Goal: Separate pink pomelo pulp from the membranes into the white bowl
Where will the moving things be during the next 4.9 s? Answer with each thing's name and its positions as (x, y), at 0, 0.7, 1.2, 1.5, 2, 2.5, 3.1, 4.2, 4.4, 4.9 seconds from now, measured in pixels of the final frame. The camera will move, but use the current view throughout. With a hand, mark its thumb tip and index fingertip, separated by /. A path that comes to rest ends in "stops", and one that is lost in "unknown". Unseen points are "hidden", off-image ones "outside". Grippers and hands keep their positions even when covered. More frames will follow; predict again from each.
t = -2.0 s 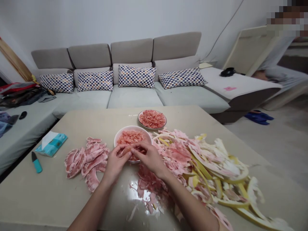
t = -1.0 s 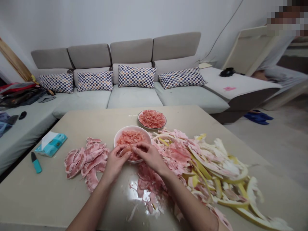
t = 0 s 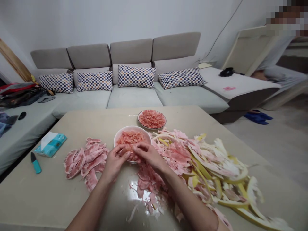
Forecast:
pink pomelo segment: (129, 150) (129, 148) (124, 147) (128, 150) (130, 152) (128, 153) (122, 150) (128, 152) (128, 153) (139, 168)
left hand: (131, 152)/(129, 146) (127, 151)/(125, 145) (125, 149)/(124, 144) (130, 151)/(130, 148) (130, 152)/(131, 151) (128, 153)/(130, 153) (126, 148)/(126, 149) (130, 151)/(131, 153) (129, 151)/(130, 154) (143, 172)/(148, 171)
right hand: (133, 148)/(133, 150) (137, 147)/(138, 149) (139, 146)/(137, 142) (137, 147)/(135, 146) (134, 148)/(134, 149) (131, 150)/(132, 152) (140, 147)/(134, 144) (133, 150)/(129, 148) (133, 153)/(131, 158) (143, 146)/(139, 145)

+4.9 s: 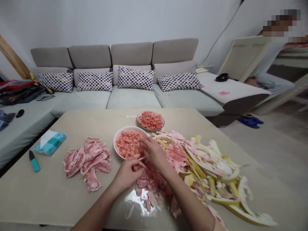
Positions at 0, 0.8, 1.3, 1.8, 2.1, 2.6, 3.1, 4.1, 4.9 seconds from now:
pink pomelo segment: (138, 167) (131, 158) (128, 157) (126, 155) (126, 155) (130, 158) (131, 158) (129, 158) (130, 156)
left hand: (142, 170)/(147, 169) (128, 152)/(132, 152) (129, 158)/(127, 154) (127, 158)/(124, 154) (128, 158)/(124, 154) (127, 163)/(130, 161) (132, 161)/(131, 155) (131, 162)/(131, 155) (129, 158)/(129, 155)
right hand: (142, 146)/(139, 145) (135, 155)/(134, 157) (139, 149)/(135, 146) (136, 148)/(134, 153) (131, 154)/(128, 156) (133, 157)/(133, 160) (134, 156)/(138, 160) (130, 159)/(130, 156) (137, 153)/(137, 157)

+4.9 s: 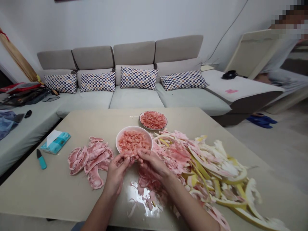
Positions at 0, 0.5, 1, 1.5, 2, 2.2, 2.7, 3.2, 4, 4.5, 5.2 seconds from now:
pink pomelo segment: (132, 155) (131, 155) (131, 153) (133, 153) (133, 153) (133, 153) (131, 154) (126, 150) (126, 149) (128, 150) (134, 155)
left hand: (131, 157)/(130, 154) (133, 158)/(130, 153) (131, 152)/(131, 152) (130, 152)/(130, 151) (134, 153)/(131, 153) (134, 153)/(132, 153) (134, 152)/(130, 152) (133, 148)/(130, 149) (132, 149)/(129, 149) (133, 150)/(129, 146) (137, 154)/(138, 156)
right hand: (138, 152)/(138, 157) (135, 156)/(132, 155) (136, 153)/(135, 154) (138, 150)/(136, 151) (136, 150)/(135, 154) (136, 149)/(135, 153) (136, 150)/(134, 153) (133, 148)/(132, 142) (139, 146)/(136, 141) (136, 149)/(134, 147) (138, 152)/(135, 147)

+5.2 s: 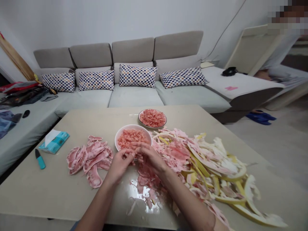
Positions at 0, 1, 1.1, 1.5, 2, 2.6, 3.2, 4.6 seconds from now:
pink pomelo segment: (132, 154) (130, 157) (130, 157) (131, 157) (128, 159) (131, 158) (128, 162) (136, 160)
left hand: (136, 153)/(137, 154) (134, 152)/(135, 155) (134, 152)/(136, 154) (135, 153)/(136, 156) (134, 153)/(133, 154) (135, 154)/(136, 156) (133, 155)/(133, 156) (135, 160)/(134, 156)
right hand: (136, 151)/(134, 146) (134, 149)/(133, 153) (134, 148)/(134, 154) (135, 147)/(136, 153) (139, 146)/(133, 142) (135, 152)/(134, 155) (146, 141)/(143, 141) (138, 156)/(138, 160)

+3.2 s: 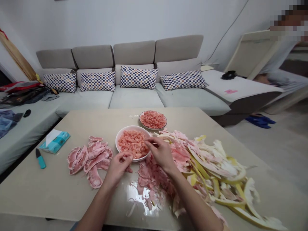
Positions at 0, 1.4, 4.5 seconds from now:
pink pomelo segment: (129, 162) (137, 161) (121, 164)
left hand: (133, 156)/(133, 156) (136, 161)/(134, 156) (121, 155)/(124, 152)
right hand: (147, 142)/(143, 141) (139, 156)/(139, 160) unknown

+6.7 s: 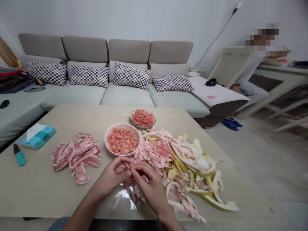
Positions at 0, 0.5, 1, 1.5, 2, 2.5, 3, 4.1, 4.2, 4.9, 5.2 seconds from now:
pink pomelo segment: (129, 169) (131, 171) (131, 170) (130, 168) (130, 167) (128, 166) (128, 166) (122, 160) (120, 158) (122, 159) (124, 159)
left hand: (131, 170)/(131, 163) (133, 175)/(132, 170) (131, 170)/(131, 167) (130, 169)/(129, 164) (129, 166)/(129, 164) (127, 164)/(126, 162) (127, 164)/(126, 164) (120, 158)/(120, 155) (119, 157)/(119, 154) (124, 161)/(121, 156) (123, 162)/(125, 158)
right hand: (133, 169)/(130, 171) (135, 167)/(133, 172) (136, 165)/(133, 166) (132, 170)/(130, 167) (133, 167)/(132, 166) (132, 167)/(130, 165) (131, 166)/(130, 165) (131, 152)/(129, 149) (129, 147)/(129, 141) (127, 158)/(124, 157) (127, 158)/(124, 158)

